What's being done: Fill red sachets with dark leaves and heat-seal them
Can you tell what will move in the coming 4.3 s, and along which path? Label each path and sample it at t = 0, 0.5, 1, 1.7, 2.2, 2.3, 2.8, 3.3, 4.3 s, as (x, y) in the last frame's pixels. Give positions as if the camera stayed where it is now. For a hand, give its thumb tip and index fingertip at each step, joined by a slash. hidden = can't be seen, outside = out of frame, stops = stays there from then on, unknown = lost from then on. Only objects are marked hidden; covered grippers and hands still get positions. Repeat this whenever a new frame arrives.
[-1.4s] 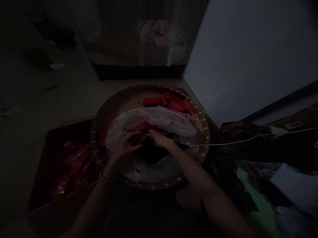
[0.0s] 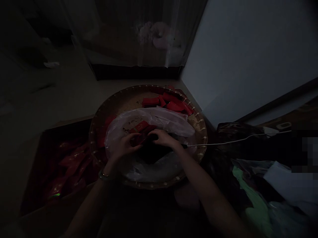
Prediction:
red sachet: (138, 139) (138, 140) (142, 141) (141, 142) (141, 143) (141, 143) (142, 142) (142, 143) (147, 145)
left hand: (141, 144)/(140, 135) (141, 145)/(140, 135) (144, 147)/(143, 137) (144, 148)/(143, 137) (144, 148)/(144, 137) (144, 148)/(144, 137) (145, 148)/(144, 136) (144, 148)/(144, 136) (146, 149)/(146, 142)
right hand: (153, 141)/(147, 137) (155, 140)/(153, 136) (151, 142)/(146, 139) (152, 143)/(145, 139) (149, 141)/(143, 139) (149, 143)/(142, 139) (154, 137)/(149, 134) (147, 146)/(146, 136) (154, 140)/(150, 138)

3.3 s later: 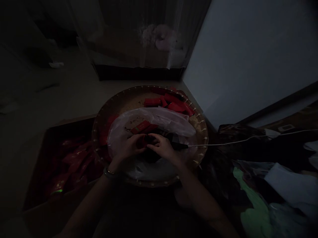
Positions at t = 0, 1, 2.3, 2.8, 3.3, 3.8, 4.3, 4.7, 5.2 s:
red sachet: (144, 141) (148, 144) (152, 150) (152, 143) (151, 141) (157, 146) stops
black corded heat sealer: (178, 145) (178, 145) (178, 145) (178, 145) (174, 141) stops
left hand: (145, 147)/(145, 135) (147, 148)/(147, 141) (152, 150)/(151, 153) (150, 156)/(150, 154) (150, 155)/(150, 148) (158, 158)/(159, 149) (156, 159)/(156, 157) stops
right hand: (148, 145)/(147, 135) (155, 139)/(152, 137) (149, 140)/(154, 146) (165, 136)/(160, 137) (169, 144)/(167, 135) (164, 144)/(163, 136) (164, 141)/(163, 136) (166, 142)/(165, 135) (164, 142)/(163, 136)

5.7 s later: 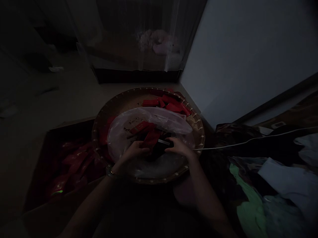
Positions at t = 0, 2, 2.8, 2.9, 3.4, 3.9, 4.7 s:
black corded heat sealer: (169, 143) (179, 147) stops
right hand: (166, 149)/(164, 139) (160, 134)/(158, 135) (159, 138)/(155, 131) (158, 138)/(155, 131) (157, 138)/(157, 138) (165, 133)/(166, 135) (156, 141)/(152, 133)

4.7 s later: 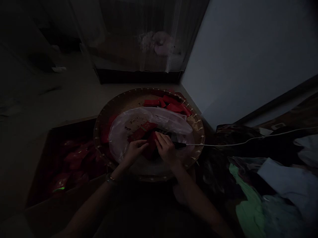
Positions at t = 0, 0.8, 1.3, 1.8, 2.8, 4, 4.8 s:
red sachet: (151, 144) (150, 140) (151, 141) (150, 141) (141, 138) stops
left hand: (149, 144)/(150, 142) (142, 138)/(144, 135) (146, 140)/(143, 131) (144, 147)/(148, 138) (141, 144)/(140, 135) stops
right hand: (156, 140)/(153, 132) (152, 144)/(151, 141) (156, 138)/(148, 140) (162, 135)/(152, 140) (160, 148)/(155, 136) (154, 149)/(148, 146) (157, 145)/(153, 138)

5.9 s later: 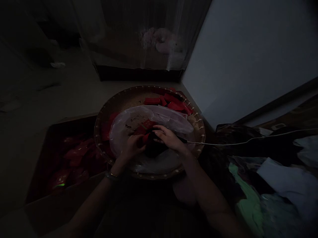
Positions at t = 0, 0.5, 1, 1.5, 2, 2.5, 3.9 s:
left hand: (145, 144)/(144, 136) (144, 145)/(144, 136) (143, 144)/(143, 134) (144, 144)/(143, 135) (144, 145)/(144, 135) (144, 145)/(144, 136) (147, 150)/(147, 139)
right hand: (154, 132)/(153, 128) (159, 129)/(154, 127) (161, 151)/(158, 145) (161, 149)/(157, 141) (163, 143)/(158, 140) (153, 139)/(148, 131) (156, 142)/(152, 140)

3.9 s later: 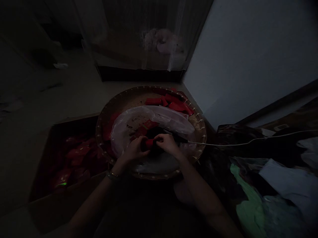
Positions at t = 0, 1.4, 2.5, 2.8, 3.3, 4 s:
red sachet: (149, 143) (153, 147) (155, 147) (154, 146) (151, 143) (156, 142)
left hand: (148, 151)/(148, 139) (149, 145)/(148, 150) (155, 157)/(153, 152) (155, 155)/(154, 149) (152, 151)/(151, 145) (155, 154)/(156, 150)
right hand: (157, 142)/(153, 141) (153, 145)/(155, 147) (155, 153)/(153, 150) (158, 149)/(160, 147) (161, 138)/(159, 134) (156, 133)/(161, 138)

